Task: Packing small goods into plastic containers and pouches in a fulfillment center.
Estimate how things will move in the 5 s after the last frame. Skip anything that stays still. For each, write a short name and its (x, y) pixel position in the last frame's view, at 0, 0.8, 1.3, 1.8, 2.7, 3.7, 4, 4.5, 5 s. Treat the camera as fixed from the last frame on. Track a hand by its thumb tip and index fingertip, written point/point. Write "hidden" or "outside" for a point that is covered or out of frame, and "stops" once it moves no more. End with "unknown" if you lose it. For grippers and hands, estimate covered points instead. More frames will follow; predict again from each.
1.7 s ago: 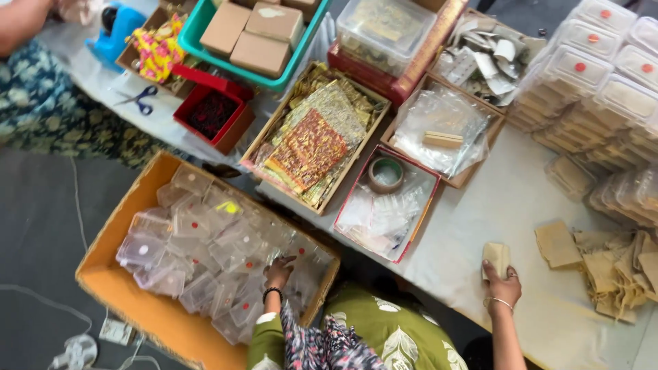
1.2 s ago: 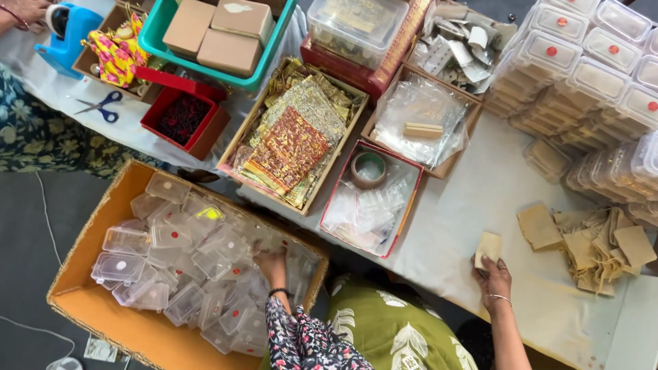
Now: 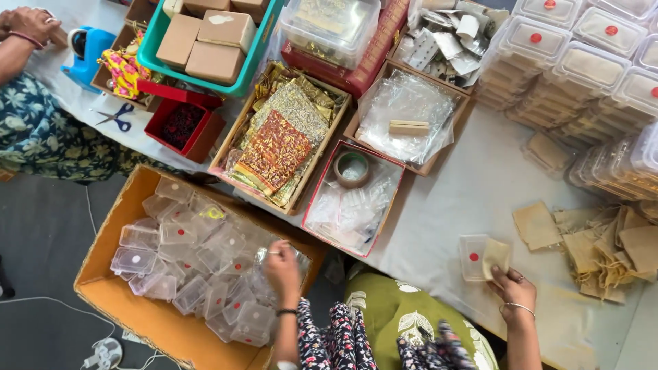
folded beige cloth pouch: (496, 257) (492, 274) (491, 265) (547, 319) (534, 288) (496, 283) (499, 288) (489, 302) (501, 280)
clear plastic box with red sticker: (476, 258) (476, 258) (476, 258) (476, 258) (480, 277) (483, 285) (458, 270) (465, 266) (462, 279)
small white wad: hidden hidden (395, 271) (466, 295) hidden outside stops
right hand: (494, 267)/(493, 265) (491, 282)/(493, 282) (491, 279)/(496, 278) (540, 332)/(535, 315) (555, 317)/(544, 302) (503, 299)/(507, 290) (517, 302)/(518, 292) (504, 314)/(502, 303) (502, 301)/(507, 294)

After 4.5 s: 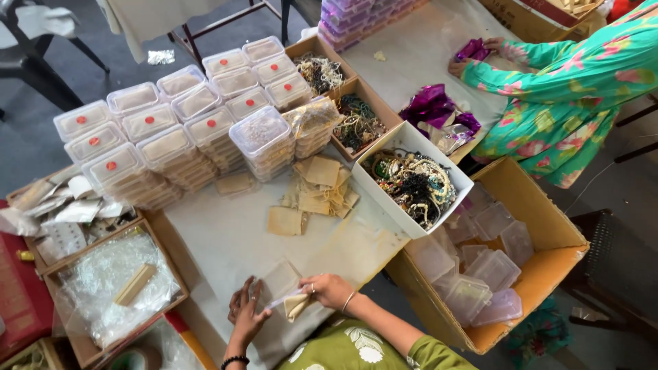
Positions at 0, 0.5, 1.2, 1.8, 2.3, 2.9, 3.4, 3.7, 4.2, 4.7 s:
folded beige cloth pouch: (296, 304) (288, 282) (267, 293) hidden hidden hidden hidden hidden hidden hidden
clear plastic box with red sticker: (285, 291) (286, 305) (281, 306) (268, 293) (267, 292) (277, 288) (283, 292) (256, 237) (244, 191) (230, 186)
left hand: (278, 314)/(262, 283) (281, 308)/(257, 291) (260, 325)/(262, 300) (265, 314)/(240, 291) (262, 314)/(246, 283) (263, 292)/(255, 279) (277, 311)/(258, 286) (257, 247)/(252, 249) (249, 205)/(251, 208) (245, 198)/(238, 201)
right hand: (310, 296)/(300, 294) (303, 290)/(299, 283) (305, 288)/(284, 296) (284, 291)/(269, 267) (282, 287)/(270, 274) (283, 290)/(270, 275) (298, 277)/(292, 271) (299, 273)/(292, 264) (296, 271)/(290, 260) (291, 267)/(285, 255)

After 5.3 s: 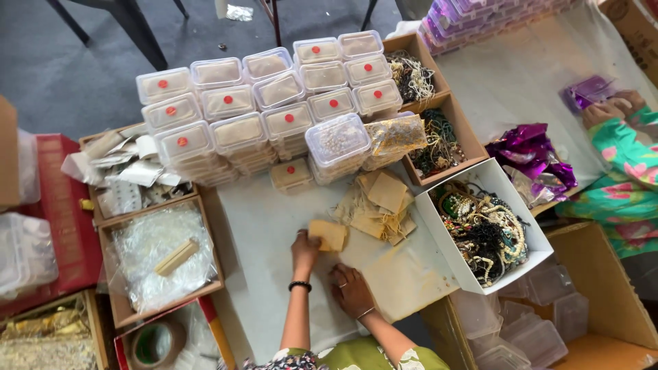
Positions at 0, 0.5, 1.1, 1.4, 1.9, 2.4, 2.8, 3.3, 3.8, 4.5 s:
folded beige cloth pouch: (328, 235) (326, 242) (322, 272) (317, 269) (311, 265) (314, 266) (310, 274) stops
left hand: (319, 239)/(308, 233) (340, 245)/(337, 245) (324, 272)/(324, 267) (316, 279)/(320, 272) (298, 289)/(294, 280) (301, 284)/(298, 285) (293, 302)/(291, 299) (307, 284)/(307, 280) (303, 290)/(307, 286) (300, 266)/(295, 264)
right hand: (333, 286)/(331, 272) (360, 252)/(356, 241) (334, 284)/(330, 283) (328, 281)/(322, 282) (338, 297)/(324, 286) (330, 267)/(333, 263) (327, 274)/(328, 261) (322, 278)/(324, 275) (322, 290)/(317, 283) (323, 274)/(314, 266)

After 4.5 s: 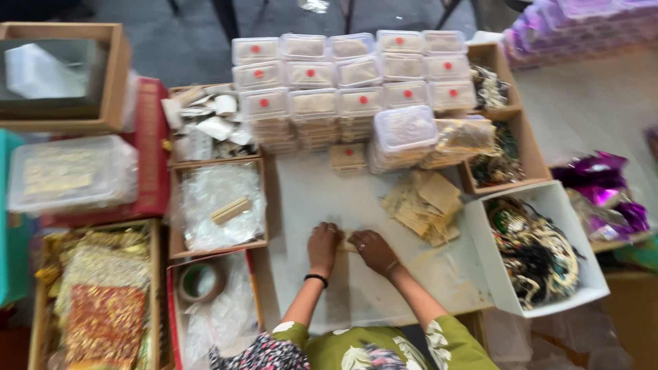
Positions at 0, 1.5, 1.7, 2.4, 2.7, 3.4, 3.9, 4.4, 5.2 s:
folded beige cloth pouch: (347, 242) (355, 229) (358, 234) (354, 231) (358, 235) (416, 255) (409, 262) (411, 263) (409, 253)
clear hinged plastic box: hidden hidden hidden outside (199, 337) (355, 283) stops
gold patterned packet: (464, 135) (464, 135) (464, 135) (464, 135) (464, 135) (464, 135) (488, 135) (494, 151) (327, 290)
left hand: (339, 234)/(335, 232) outside outside outside (188, 359)/(174, 325) (363, 229)/(369, 207) (471, 133)/(475, 120) (480, 152)/(480, 146) (333, 299)/(329, 289)
right hand: (358, 249)/(350, 239) (358, 233)/(356, 233) (363, 237)/(362, 238) (358, 237)/(357, 233) (364, 241)/(361, 239) (433, 263)/(428, 260) (427, 268)/(426, 259) (429, 269)/(430, 260) (407, 266)/(412, 261)

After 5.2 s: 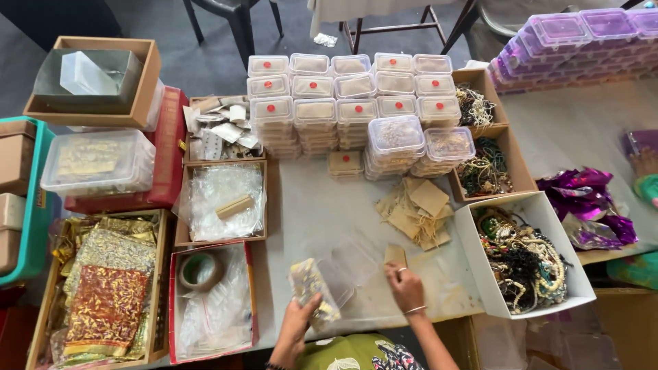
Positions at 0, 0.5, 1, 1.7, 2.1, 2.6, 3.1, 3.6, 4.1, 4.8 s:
gold patterned packet: (314, 290) (330, 265) (344, 262) (343, 258) (330, 256) (328, 270) (330, 283) (335, 282) (344, 270) (340, 265)
left hand: (318, 296)/(315, 289) (342, 279)/(337, 271) (339, 270)/(335, 259) (334, 262)/(330, 255) (320, 261)/(318, 257) (317, 276)/(317, 271) (321, 294)/(323, 302) (304, 291)/(281, 278) (338, 287)/(333, 259) (350, 288)/(347, 268)
right hand: (390, 267)/(395, 263) (349, 264)/(349, 257) (351, 263)/(346, 257) (353, 256)/(342, 251) (340, 255)/(328, 252) (338, 275)/(328, 268) (336, 296)/(331, 283) (331, 274)/(330, 263) (349, 248)/(348, 242) (358, 262)/(357, 256)

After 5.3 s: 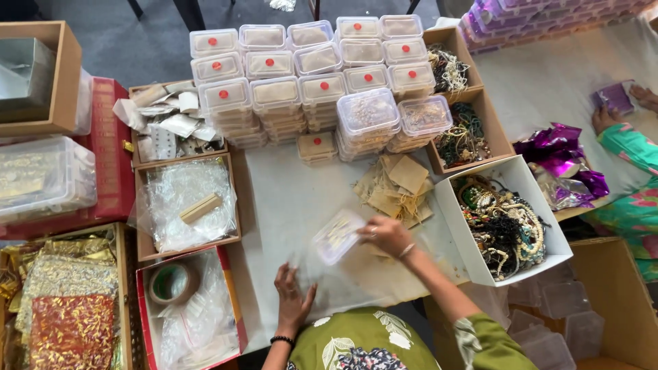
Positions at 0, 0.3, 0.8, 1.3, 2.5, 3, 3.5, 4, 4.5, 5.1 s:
folded beige cloth pouch: (380, 245) (380, 245) (380, 245) (362, 228) (357, 231) (357, 242) (355, 248) (357, 239) (341, 242) (311, 254)
clear hinged plastic box: (338, 236) (441, 136) (430, 109) stops
gold patterned packet: (338, 236) (441, 136) hidden hidden hidden hidden hidden hidden hidden hidden
clear plastic box with round sticker: hidden hidden hidden hidden hidden (240, 283) (303, 238) (303, 238) (311, 246) (307, 240)
left hand: (317, 285)/(296, 266) (317, 290)/(310, 273) (312, 285)/(310, 276) (283, 319)/(283, 312) outside (284, 306)/(267, 283) (310, 272)/(309, 252) (303, 276)/(308, 264) (306, 272)/(307, 269) (304, 276)/(306, 258)
right hand: (361, 240)/(358, 231) (459, 152)/(468, 147) (407, 194)/(410, 198) (365, 232)/(368, 221) (362, 232)/(357, 220) (367, 247)/(360, 244) (372, 263)/(366, 249) (365, 238)/(373, 236) (352, 241)/(356, 235) (323, 248)/(329, 217)

